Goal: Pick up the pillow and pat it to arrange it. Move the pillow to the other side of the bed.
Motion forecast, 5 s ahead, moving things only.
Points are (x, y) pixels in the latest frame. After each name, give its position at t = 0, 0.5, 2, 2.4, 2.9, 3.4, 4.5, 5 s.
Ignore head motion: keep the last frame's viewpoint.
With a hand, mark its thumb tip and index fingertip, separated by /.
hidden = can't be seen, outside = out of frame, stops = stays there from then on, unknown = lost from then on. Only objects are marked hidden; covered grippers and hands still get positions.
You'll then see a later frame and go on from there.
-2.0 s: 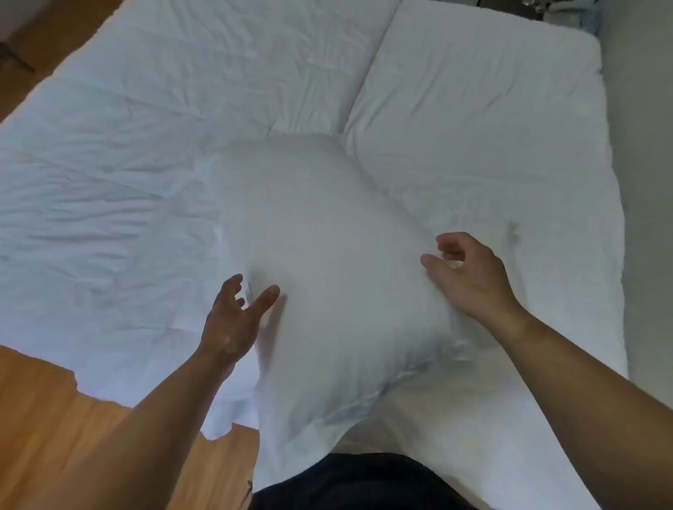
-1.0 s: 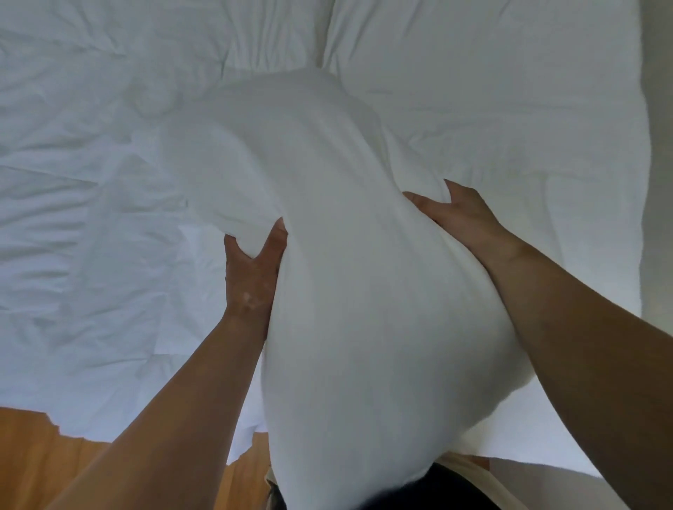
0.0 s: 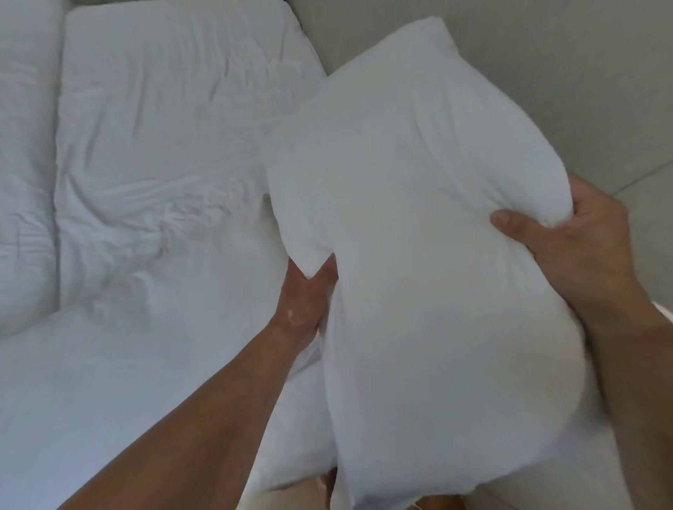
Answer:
white pillow: (426, 273) (420, 255) (424, 245) (447, 227) (446, 233) (462, 249) (462, 249) hidden
white pillow: (137, 363) (137, 363) (137, 363) (137, 363) (137, 363) (137, 363) (137, 363) (202, 367)
left hand: (347, 247)/(335, 233) (381, 275)/(364, 265) (389, 147)/(397, 131) (411, 130)/(421, 117) (399, 140)/(426, 118) (352, 210)/(350, 166) (175, 483)/(172, 496) (160, 410)/(176, 411)
right hand: (494, 214)/(516, 173) (463, 246)/(474, 222) (496, 342)/(522, 328) (501, 322)/(540, 306) (499, 325)/(545, 294) (467, 341)/(495, 299) (207, 358)/(205, 321) (126, 326)/(124, 287)

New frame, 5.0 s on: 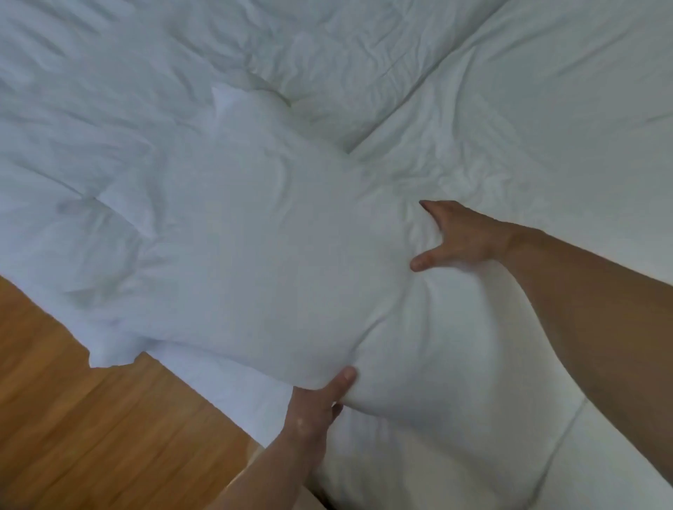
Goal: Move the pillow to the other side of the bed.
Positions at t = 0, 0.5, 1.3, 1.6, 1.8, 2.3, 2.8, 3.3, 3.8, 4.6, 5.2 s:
white pillow: (321, 273) (310, 274) outside hidden hidden hidden hidden hidden hidden hidden outside
left hand: (359, 378)/(332, 350) (375, 374)/(362, 356) unknown
right hand: (405, 264)/(414, 209) (407, 260)/(413, 240) outside unknown

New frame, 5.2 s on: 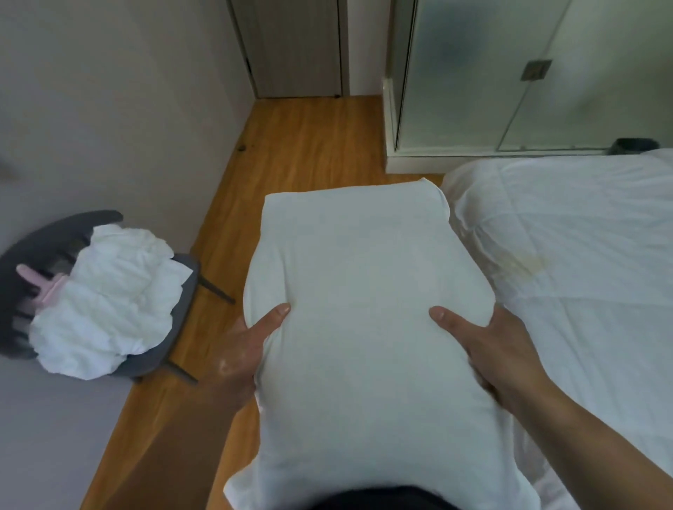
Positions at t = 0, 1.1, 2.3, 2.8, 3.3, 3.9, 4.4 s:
white pillow: (366, 336) (433, 56) (566, 7) outside outside outside outside
left hand: (287, 298)/(280, 288) (408, 13)/(396, 47) outside outside outside outside outside
right hand: (435, 307)/(449, 297) (472, 48)/(481, 54) (599, 3)/(594, 16) outside outside outside outside

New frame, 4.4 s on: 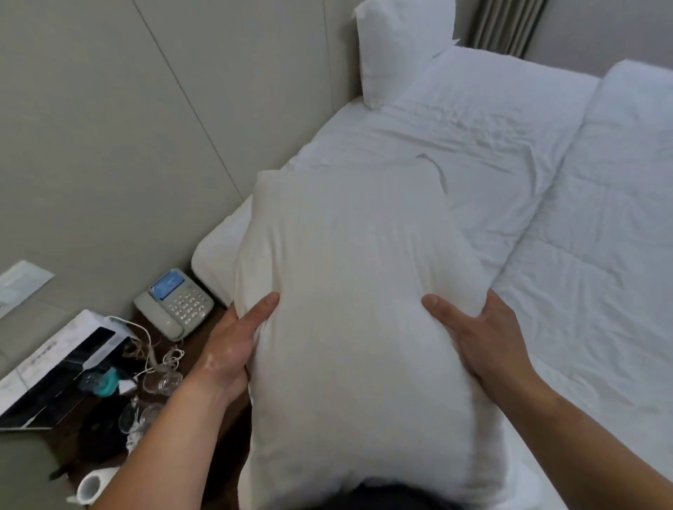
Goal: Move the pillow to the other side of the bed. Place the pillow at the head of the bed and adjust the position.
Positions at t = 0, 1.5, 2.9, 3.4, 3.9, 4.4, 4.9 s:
white pillow: (363, 321) (331, 228) (310, 221) (256, 171) (244, 166) (237, 150) (239, 152)
left hand: (283, 295)/(276, 285) (305, 207)/(288, 203) (270, 254)/(264, 251) (217, 182)/(203, 182) (191, 191)/(176, 191) (177, 163)/(160, 163) (173, 155)/(155, 154)
right hand: (427, 301)/(442, 287) (344, 238)/(366, 244) (314, 182)/(311, 174) (287, 121)/(290, 110) (286, 115)/(273, 100) (283, 83)/(281, 74) (289, 82)/(287, 75)

